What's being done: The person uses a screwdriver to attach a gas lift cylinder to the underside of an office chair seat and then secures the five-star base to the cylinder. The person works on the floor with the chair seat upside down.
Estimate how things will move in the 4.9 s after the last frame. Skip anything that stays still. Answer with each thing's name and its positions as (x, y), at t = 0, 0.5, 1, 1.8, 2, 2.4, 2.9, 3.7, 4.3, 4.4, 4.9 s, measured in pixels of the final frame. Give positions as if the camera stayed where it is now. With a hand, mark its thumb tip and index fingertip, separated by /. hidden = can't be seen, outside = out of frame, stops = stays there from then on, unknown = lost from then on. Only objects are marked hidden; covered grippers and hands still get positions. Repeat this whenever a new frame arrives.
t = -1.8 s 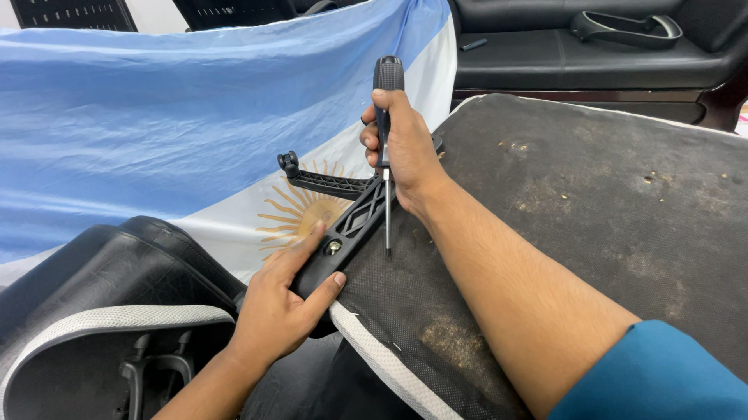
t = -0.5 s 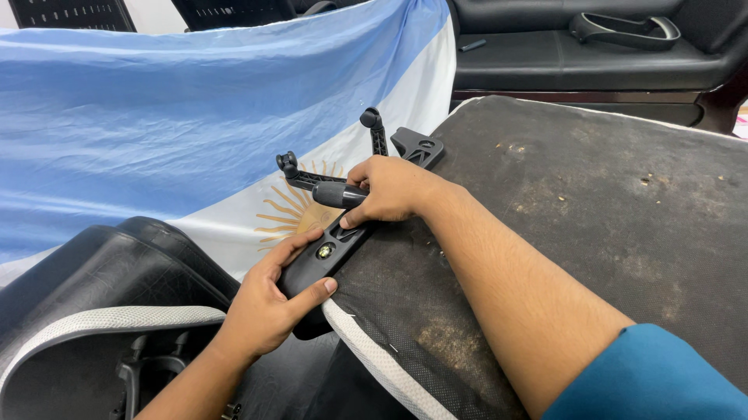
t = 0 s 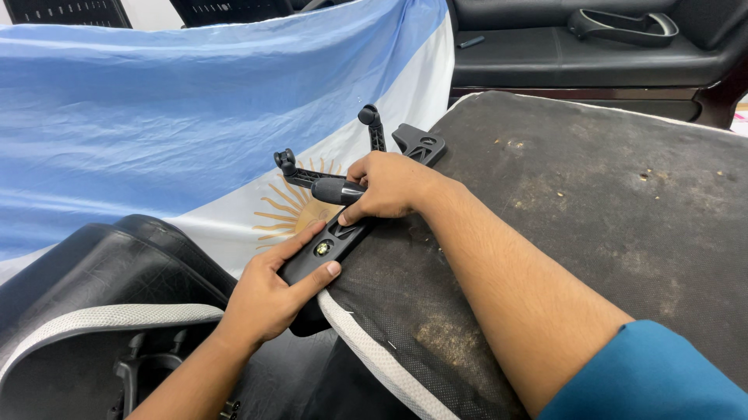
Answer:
black-handled screwdriver: (353, 194) (385, 156) (438, 138) (467, 151) (473, 149) (477, 145) (438, 132) (346, 85) (333, 87) (334, 82) (313, 92)
black plastic lattice armrest: (347, 225) (366, 217) (402, 211) (430, 205) (434, 203) (436, 201) (398, 197) (370, 196) (361, 197) stops
brass-colored screw: (323, 247) (323, 247) (323, 247) (323, 247) (323, 247) (323, 247) (323, 247) (343, 214) (333, 214) stops
left hand: (335, 271)/(324, 229) (352, 268)/(343, 224) (387, 263)/(380, 213) (410, 256)/(410, 203) (414, 256)/(414, 202) (414, 255)/(413, 200) (382, 253)/(375, 199) (356, 250)/(349, 204) (348, 248)/(343, 207) stops
right hand: (349, 224)/(358, 197) (351, 125)/(355, 150) (420, 97)/(423, 134) (450, 100)/(452, 143) (457, 99)/(457, 140) (464, 89)/(461, 134) (431, 75)/(428, 124) (300, 62)/outside (289, 72)/outside (292, 66)/outside (267, 91)/outside

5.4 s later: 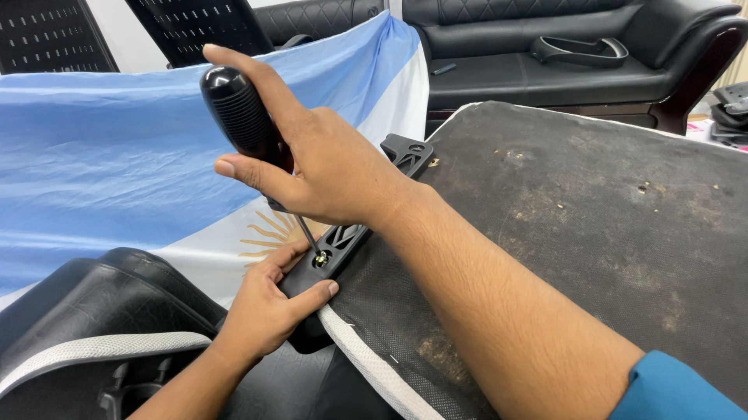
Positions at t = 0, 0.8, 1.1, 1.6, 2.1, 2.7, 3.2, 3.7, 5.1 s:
black-handled screwdriver: (264, 154) (259, 151) (269, 151) (279, 143) (283, 139) (273, 147) (282, 145) (297, 146) (279, 147)
right hand: (218, 173)/(224, 45) (226, 185)/(222, 70) (239, 175)/(224, 68) (249, 137)/(238, 58) (245, 130)/(239, 59) (235, 139)/(225, 73) (236, 131)/(230, 70) (250, 117)/(247, 71) (251, 111)/(227, 60)

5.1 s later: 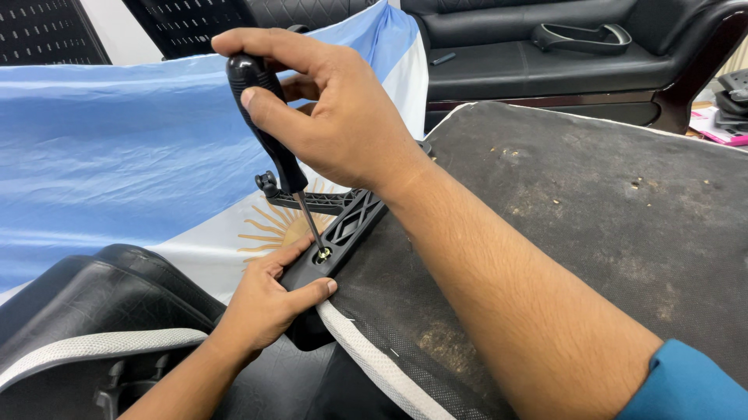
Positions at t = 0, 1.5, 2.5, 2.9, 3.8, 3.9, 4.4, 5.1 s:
black-handled screwdriver: (275, 142) (287, 131) (303, 125) (297, 128) (293, 127) (286, 130) (290, 131) (283, 131)
left hand: (332, 285)/(322, 242) (343, 266)/(333, 225) (348, 276)/(341, 214) (335, 281)/(339, 219) (335, 281)/(337, 218) (334, 280)/(337, 218) (330, 288)/(335, 224) (329, 287)/(333, 225)
right hand: (246, 105)/(219, 53) (273, 96)/(238, 35) (258, 93)/(267, 27) (278, 93)/(262, 18) (259, 82)/(248, 18) (251, 98)/(249, 28) (264, 104)/(243, 29) (243, 117)/(240, 39)

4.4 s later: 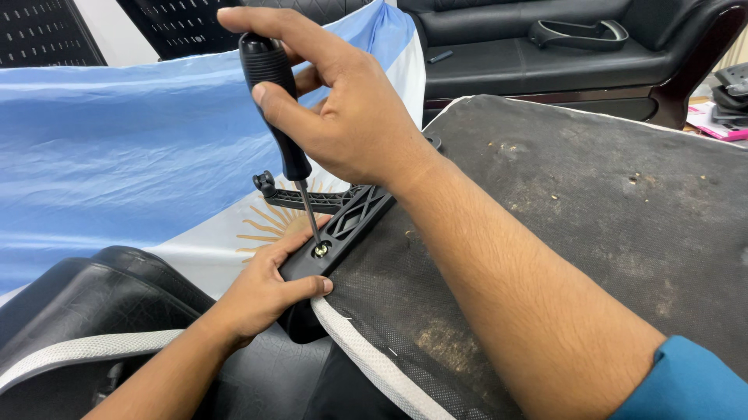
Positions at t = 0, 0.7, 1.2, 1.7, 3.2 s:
black-handled screwdriver: (285, 131) (279, 130) (267, 137) (275, 135) (491, 72)
brass-colored screw: (321, 250) (319, 248) (319, 251) (320, 250) (295, 263)
left hand: (328, 287)/(333, 223) (327, 286)/(331, 224) (325, 289)/(330, 226) (325, 287)/(331, 225) (350, 186)/(360, 218)
right hand: (259, 103)/(237, 28) (238, 117)/(235, 39) (226, 128)/(226, 45) (255, 102)/(234, 27) (546, 26)/(516, 62)

